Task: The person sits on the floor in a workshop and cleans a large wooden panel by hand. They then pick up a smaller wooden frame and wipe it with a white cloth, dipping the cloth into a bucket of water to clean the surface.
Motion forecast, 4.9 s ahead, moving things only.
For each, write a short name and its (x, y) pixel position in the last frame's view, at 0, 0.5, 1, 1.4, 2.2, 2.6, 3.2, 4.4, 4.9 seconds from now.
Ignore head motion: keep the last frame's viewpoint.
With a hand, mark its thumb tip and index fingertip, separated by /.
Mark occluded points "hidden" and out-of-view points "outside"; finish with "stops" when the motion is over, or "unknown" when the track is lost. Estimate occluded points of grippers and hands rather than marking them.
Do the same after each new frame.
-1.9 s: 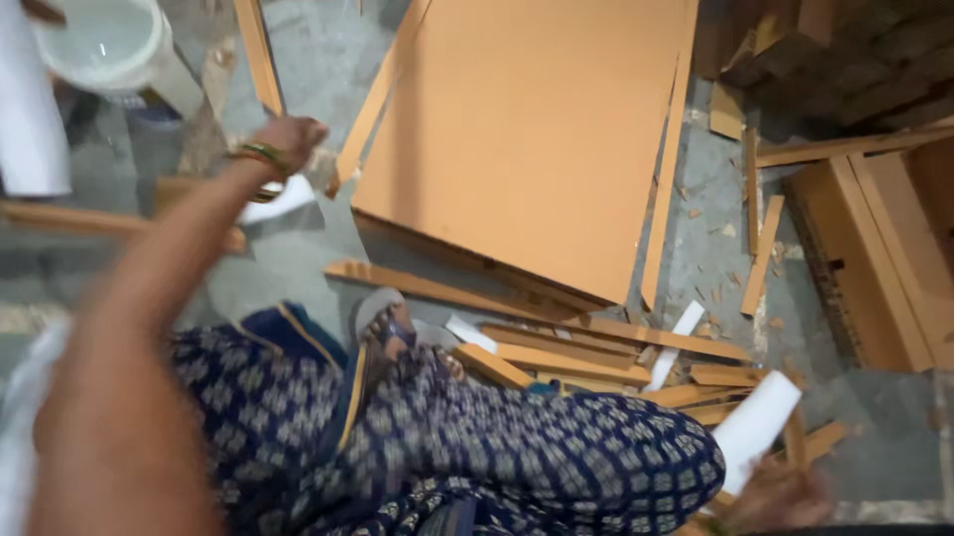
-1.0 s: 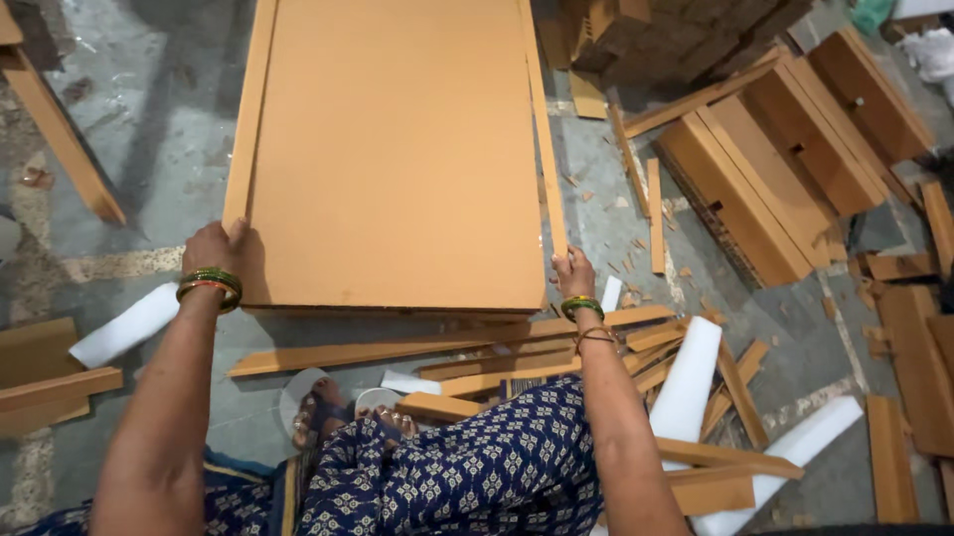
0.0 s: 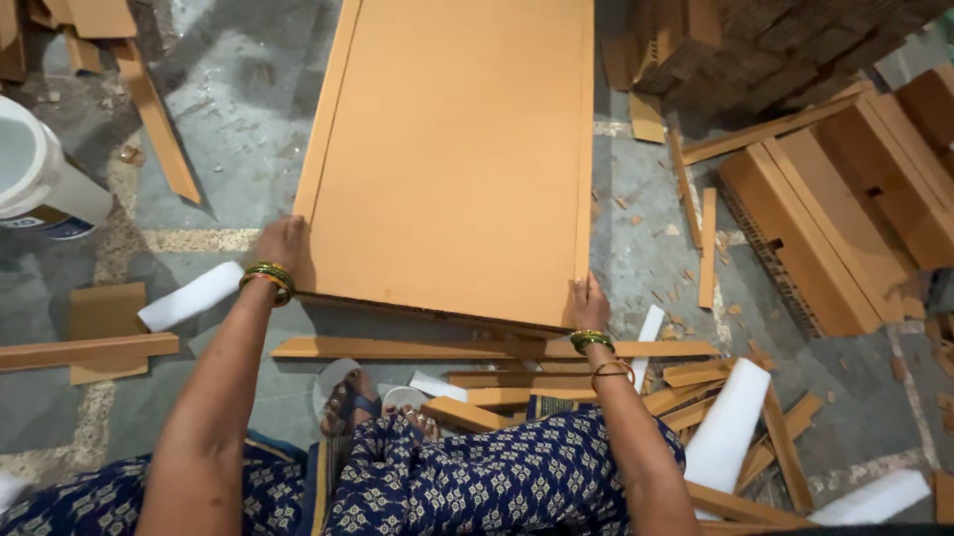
large tan cardboard panel: (455, 141) (454, 127) (456, 129) (457, 126) (458, 125) (465, 120) (459, 129) (455, 139) (457, 139)
long cardboard edge strip: (325, 112) (329, 103) (331, 105) (332, 106) (330, 103) (335, 93) (335, 104) (326, 120) (323, 123)
left hand: (298, 219)/(299, 227) (308, 219)/(301, 211) (310, 228)/(293, 199) (313, 212)/(300, 194) (316, 194)/(295, 196) (320, 194)/(316, 196) (318, 191)/(303, 157) (294, 205)/(298, 199) (282, 250)/(289, 251)
right hand: (579, 278)/(585, 270) (566, 276)/(590, 264) (557, 285)/(587, 273) (571, 276)/(582, 277) (577, 258)/(577, 252) (574, 252)/(591, 231) (567, 255)/(594, 234) (603, 264)/(585, 258) (578, 304)/(580, 294)

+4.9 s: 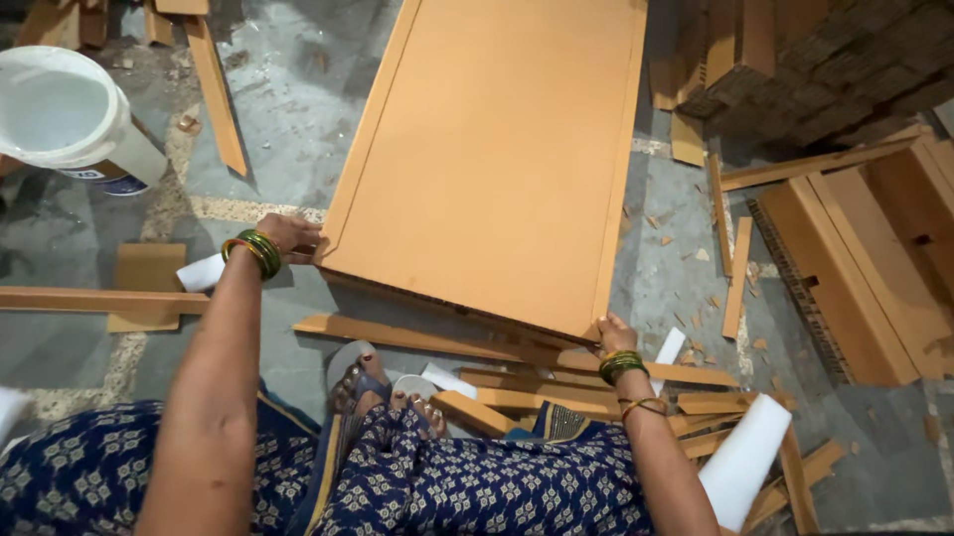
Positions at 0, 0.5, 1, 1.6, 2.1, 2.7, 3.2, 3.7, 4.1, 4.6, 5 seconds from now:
large tan cardboard panel: (495, 137) (490, 136) (489, 142) (488, 143) (487, 142) (490, 137) (491, 134) (491, 134) (485, 150) (484, 163) (488, 146)
long cardboard edge strip: (370, 107) (369, 109) (365, 116) (366, 118) (367, 116) (369, 108) (370, 104) (370, 107) (360, 122) (359, 135) (365, 118)
long cardboard edge strip: (623, 156) (621, 157) (618, 164) (616, 166) (619, 168) (618, 159) (620, 155) (617, 152) (616, 174) (617, 192) (622, 178)
left hand: (315, 226)/(322, 228) (324, 238)/(324, 235) (318, 254)/(326, 237) (318, 250)/(322, 237) (322, 251)/(324, 238) (330, 243)/(330, 224) (306, 264)/(312, 253) (314, 273)/(321, 255) (301, 265)/(307, 259) (293, 257)/(293, 253) (314, 226)/(313, 234)
right hand: (598, 313)/(601, 304) (600, 318)/(598, 307) (595, 329)/(595, 308) (595, 326)/(599, 308) (592, 323)/(598, 307) (602, 312)/(597, 308) (597, 320)/(596, 312) (593, 320)/(593, 312) (605, 328)/(599, 321) stops

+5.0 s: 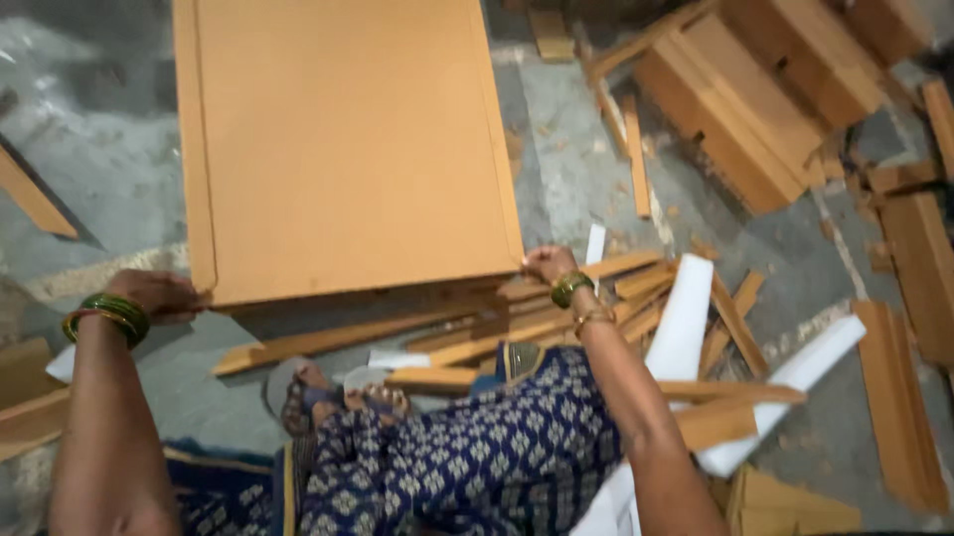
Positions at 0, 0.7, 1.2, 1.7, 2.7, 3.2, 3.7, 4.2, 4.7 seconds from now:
large tan cardboard panel: (343, 119) (345, 114) (352, 114) (346, 110) (340, 112) (355, 135) (347, 124) (345, 178) (349, 152)
long cardboard edge strip: (191, 131) (193, 126) (195, 118) (195, 116) (192, 124) (199, 151) (194, 142) (194, 194) (197, 167)
long cardboard edge strip: (495, 107) (494, 104) (497, 110) (493, 99) (486, 97) (495, 122) (492, 110) (499, 165) (498, 142)
left hand: (186, 270)/(191, 279) (187, 234)/(197, 268) (193, 228)/(165, 212) (198, 217)/(187, 208) (203, 178)/(177, 167) (187, 220)/(193, 254) (191, 217)/(189, 251) (195, 234)/(197, 270) (197, 240)/(203, 276)
right hand: (527, 259)/(528, 261) (530, 222)/(503, 230) (524, 215)/(514, 236) (508, 202)/(505, 232) (484, 179)/(515, 162) (523, 196)/(507, 214) (503, 216)/(506, 198) (524, 220)/(501, 238) (516, 230)/(515, 245)

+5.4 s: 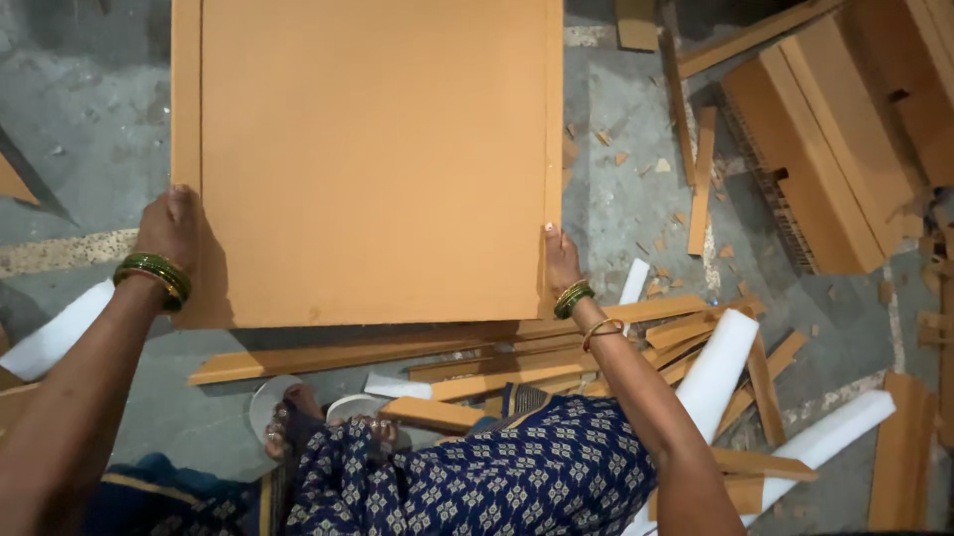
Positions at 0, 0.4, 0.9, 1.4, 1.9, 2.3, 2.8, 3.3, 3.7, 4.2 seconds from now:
large tan cardboard panel: (370, 127) (373, 114) (373, 94) (376, 94) (377, 96) (376, 104) (386, 91) (374, 156) (366, 141) (376, 165)
long cardboard edge strip: (185, 127) (190, 116) (195, 99) (196, 98) (197, 102) (190, 112) (204, 94) (197, 169) (182, 147) (185, 174)
long cardboard edge strip: (553, 128) (553, 115) (554, 89) (555, 94) (555, 88) (555, 104) (561, 87) (557, 149) (551, 138) (550, 161)
left hand: (181, 188)/(190, 215) (184, 171)/(192, 186) (190, 118)/(198, 134) (192, 85)/(188, 103) (206, 81)/(196, 101) (201, 54)/(192, 77) (210, 45)/(210, 69) (192, 215)/(177, 231) (182, 222)/(173, 229) (126, 247)/(183, 244)
right hand: (551, 226)/(539, 237) (558, 211)/(541, 225) (544, 159)/(543, 183) (562, 133)/(548, 145) (550, 134)/(536, 138) (560, 99)/(549, 109) (551, 92)/(550, 97) (554, 221)/(546, 227) (556, 223)/(549, 244) (574, 240)/(554, 240)

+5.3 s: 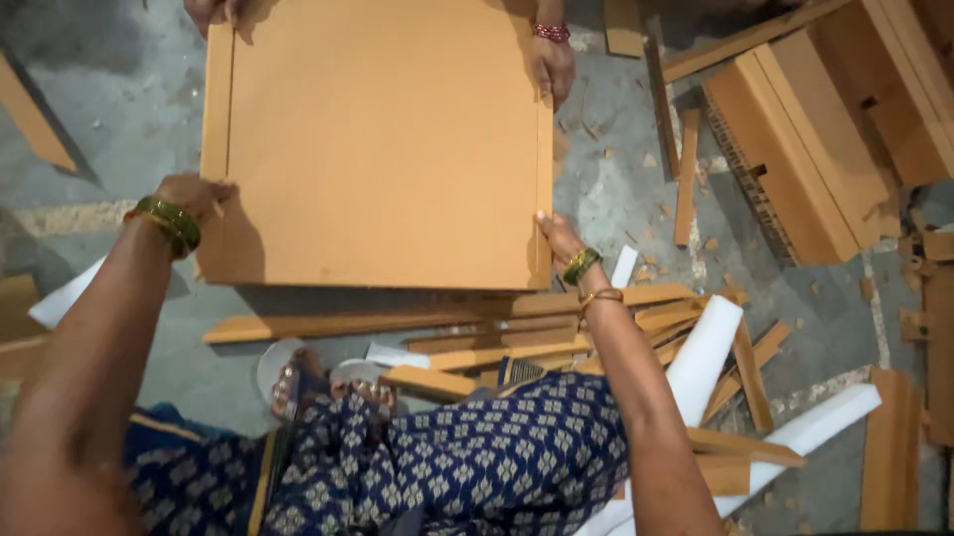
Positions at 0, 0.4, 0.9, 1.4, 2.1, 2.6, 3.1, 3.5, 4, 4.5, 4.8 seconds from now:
large tan cardboard panel: (380, 112) (379, 96) (384, 52) (382, 78) (395, 35) (389, 55) (388, 56) (380, 68) stops
long cardboard edge strip: (216, 112) (218, 96) (219, 44) (222, 73) (233, 13) (222, 44) (221, 18) (212, 10) (207, 19) (215, 26) (209, 48)
long cardboard edge strip: (544, 119) (544, 100) (541, 62) (545, 79) (546, 43) (546, 62) (543, 69) (538, 85) (543, 81) (541, 90) (542, 72)
left hand: (230, 192)/(219, 203) (233, 191)/(231, 193) (222, 143)/(225, 146) (222, 133)/(219, 138) (240, 86)/(240, 101) (211, 194)/(206, 200) (223, 224)/(205, 220) (206, 229)/(209, 234) (180, 239)/(206, 246) (181, 254)/(196, 251) (175, 218)/(163, 223)
right hand: (536, 215)/(524, 220) (536, 212)/(524, 216) (536, 163)/(529, 171) (537, 149)/(529, 160) (535, 118)/(532, 126) (543, 206)/(540, 218) (532, 232)/(535, 231) (542, 236)/(546, 244) (575, 244)/(553, 262) (563, 247)/(548, 263) (560, 236)/(561, 248)

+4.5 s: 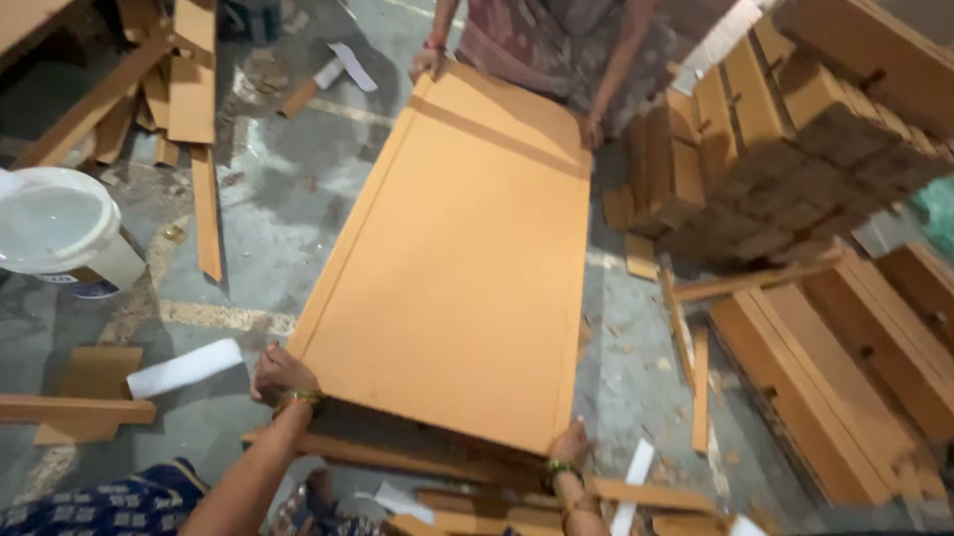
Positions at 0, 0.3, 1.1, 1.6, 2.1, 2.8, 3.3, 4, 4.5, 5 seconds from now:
large tan cardboard panel: (462, 250) (464, 246) (456, 261) (442, 284) (457, 265) (464, 257) (468, 246) (464, 249) (456, 268) (451, 288)
long cardboard edge strip: (364, 205) (354, 216) (343, 233) (326, 250) (347, 235) (353, 226) (356, 220) (354, 227) (340, 244) (326, 268)
long cardboard edge strip: (577, 283) (578, 271) (573, 286) (569, 320) (577, 299) (580, 287) (580, 272) (576, 275) (573, 297) (571, 314)
left hand: (271, 348)/(279, 350) (281, 320)/(268, 322) (299, 314)/(289, 327) (321, 274)/(305, 278) (334, 262)/(316, 290) (352, 238)/(331, 257) (355, 224)/(343, 238) (337, 270)/(317, 264) (312, 312)/(297, 325) (254, 295)/(279, 306)
right hand: (584, 414)/(569, 431) (583, 406)/(582, 420) (540, 401)/(575, 383) (571, 353)/(562, 377) (568, 351)/(565, 379) (571, 319)/(570, 331) (577, 297)/(567, 308) (572, 342)/(568, 352) (559, 390)/(556, 412) (581, 393)/(562, 399)

